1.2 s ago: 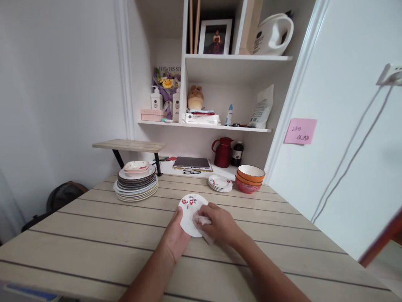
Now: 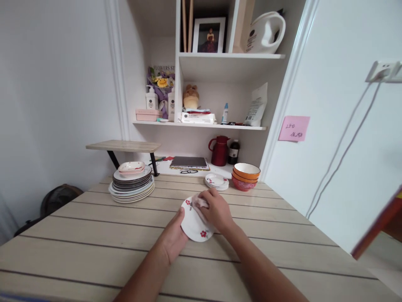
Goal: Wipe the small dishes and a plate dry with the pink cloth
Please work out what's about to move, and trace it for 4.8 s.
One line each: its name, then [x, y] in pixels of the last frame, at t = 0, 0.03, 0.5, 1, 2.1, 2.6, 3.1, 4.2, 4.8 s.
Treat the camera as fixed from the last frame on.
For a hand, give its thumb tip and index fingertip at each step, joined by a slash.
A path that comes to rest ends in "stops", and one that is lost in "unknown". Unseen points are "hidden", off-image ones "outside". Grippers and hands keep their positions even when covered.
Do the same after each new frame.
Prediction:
pink cloth: [200, 206] [201, 205] [195, 206] [187, 226] [203, 206] [196, 230] [204, 209] [205, 226] [205, 217]
left hand: [186, 207]/[194, 202] [186, 207]/[194, 203] [188, 207]/[197, 203] [177, 204]/[195, 205] [188, 207]/[194, 204] [185, 207]/[193, 204] [187, 208]/[192, 203] [184, 207]/[190, 203] [184, 207]/[191, 203]
right hand: [200, 205]/[199, 200] [201, 203]/[201, 200] [195, 209]/[191, 202] [191, 235]/[180, 230] [204, 209]/[199, 201] [203, 240]/[190, 233] [207, 211]/[201, 204] [210, 230]/[200, 223] [209, 219]/[202, 212]

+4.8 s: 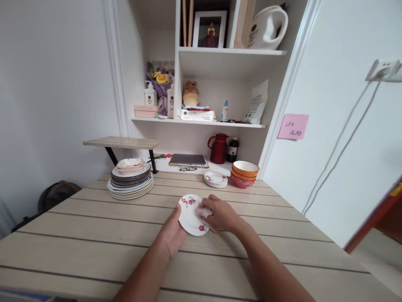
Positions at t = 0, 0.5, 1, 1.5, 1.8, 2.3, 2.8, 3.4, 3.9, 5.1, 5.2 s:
small white dish with red flowers: [194, 216] [195, 215] [194, 216] [192, 214] [194, 214] [194, 213] [192, 211] [191, 212] [185, 210] [194, 217] [192, 215]
pink cloth: [203, 214] [196, 205] [192, 213] [194, 220] [199, 203] [192, 205] [188, 211] [189, 218] [196, 215] [198, 205] [200, 207]
left hand: [183, 204]/[190, 200] [183, 204]/[191, 200] [183, 203]/[193, 201] [183, 204]/[191, 201] [184, 204]/[190, 201] [185, 203]/[193, 200] [183, 202]/[191, 199] [183, 203]/[189, 200] [178, 203]/[181, 197] [192, 209]/[192, 199] [189, 208]/[188, 198]
right hand: [207, 215]/[200, 208] [200, 207]/[194, 199] [195, 214]/[189, 205] [197, 223]/[192, 213] [202, 208]/[199, 200] [194, 208]/[192, 198] [190, 216]/[186, 206] [193, 221]/[188, 211] [200, 219]/[197, 211] [201, 209]/[197, 201] [203, 212]/[199, 204]

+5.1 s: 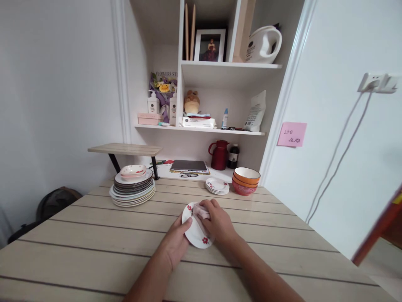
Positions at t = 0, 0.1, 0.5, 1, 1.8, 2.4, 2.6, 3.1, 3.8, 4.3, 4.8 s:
small white dish with red flowers: [198, 226] [195, 223] [197, 225] [195, 224] [198, 225] [196, 223] [197, 224] [194, 222] [193, 221] [193, 224] [199, 215]
pink cloth: [201, 213] [203, 215] [198, 225] [202, 226] [202, 231] [203, 225] [198, 228] [204, 217] [197, 224] [197, 230] [204, 218]
left hand: [195, 217]/[195, 207] [192, 216]/[191, 206] [193, 216]/[196, 209] [191, 216]/[193, 208] [189, 211]/[198, 209] [190, 213]/[192, 206] [189, 210]/[197, 209] [189, 213]/[191, 206] [187, 214]/[189, 208] [188, 214]/[191, 211] [181, 211]/[175, 202]
right hand: [204, 217]/[200, 209] [206, 220]/[202, 211] [201, 229]/[194, 218] [206, 230]/[201, 221] [202, 235]/[197, 222] [207, 230]/[202, 218] [202, 233]/[193, 219] [207, 223]/[204, 212] [213, 198]/[211, 192] [197, 218]/[192, 216] [209, 205]/[199, 206]

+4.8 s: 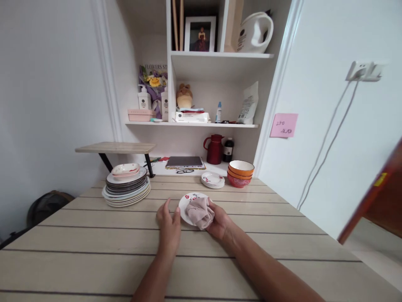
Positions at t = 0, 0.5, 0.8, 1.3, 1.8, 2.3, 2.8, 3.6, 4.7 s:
pink cloth: [200, 212] [202, 218] [201, 217] [201, 220] [194, 207] [195, 213] [204, 221] [196, 215] [195, 211]
left hand: [177, 207]/[171, 198] [200, 223]/[203, 207] [196, 223]/[205, 218] [195, 223]/[207, 212] [193, 212]/[196, 202] [194, 216]/[201, 206] [201, 227]/[214, 222] [192, 218]/[201, 210] [195, 213]/[198, 202]

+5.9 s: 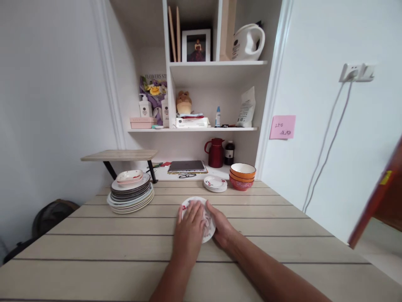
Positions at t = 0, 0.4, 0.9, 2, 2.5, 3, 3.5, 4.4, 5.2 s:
pink cloth: [201, 220] [199, 218] [198, 221] [191, 214] [201, 217] [194, 210] [198, 212] [201, 215] [201, 219]
left hand: [201, 219]/[204, 206] [198, 220]/[197, 207] [196, 217]/[197, 202] [188, 214]/[193, 204] [194, 222]/[203, 206] [191, 216]/[195, 206] [194, 217]/[200, 207] [194, 221]/[202, 212] [197, 222]/[201, 214]

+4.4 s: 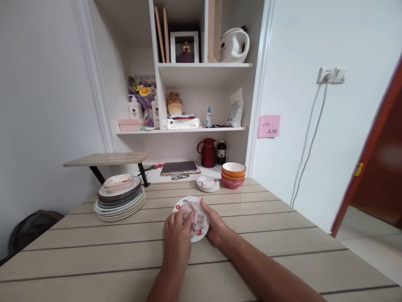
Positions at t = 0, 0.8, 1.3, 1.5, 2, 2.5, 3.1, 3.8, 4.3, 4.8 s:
pink cloth: [194, 216] [195, 221] [192, 219] [199, 227] [192, 221] [190, 218] [193, 222] [185, 218] [196, 225] [196, 220]
left hand: [188, 224]/[195, 214] [190, 224]/[194, 216] [188, 223]/[189, 213] [196, 229]/[200, 221] [188, 225]/[190, 216] [187, 222]/[187, 211] [191, 226]/[196, 212] [180, 224]/[185, 210] [191, 229]/[200, 220] [191, 229]/[199, 216]

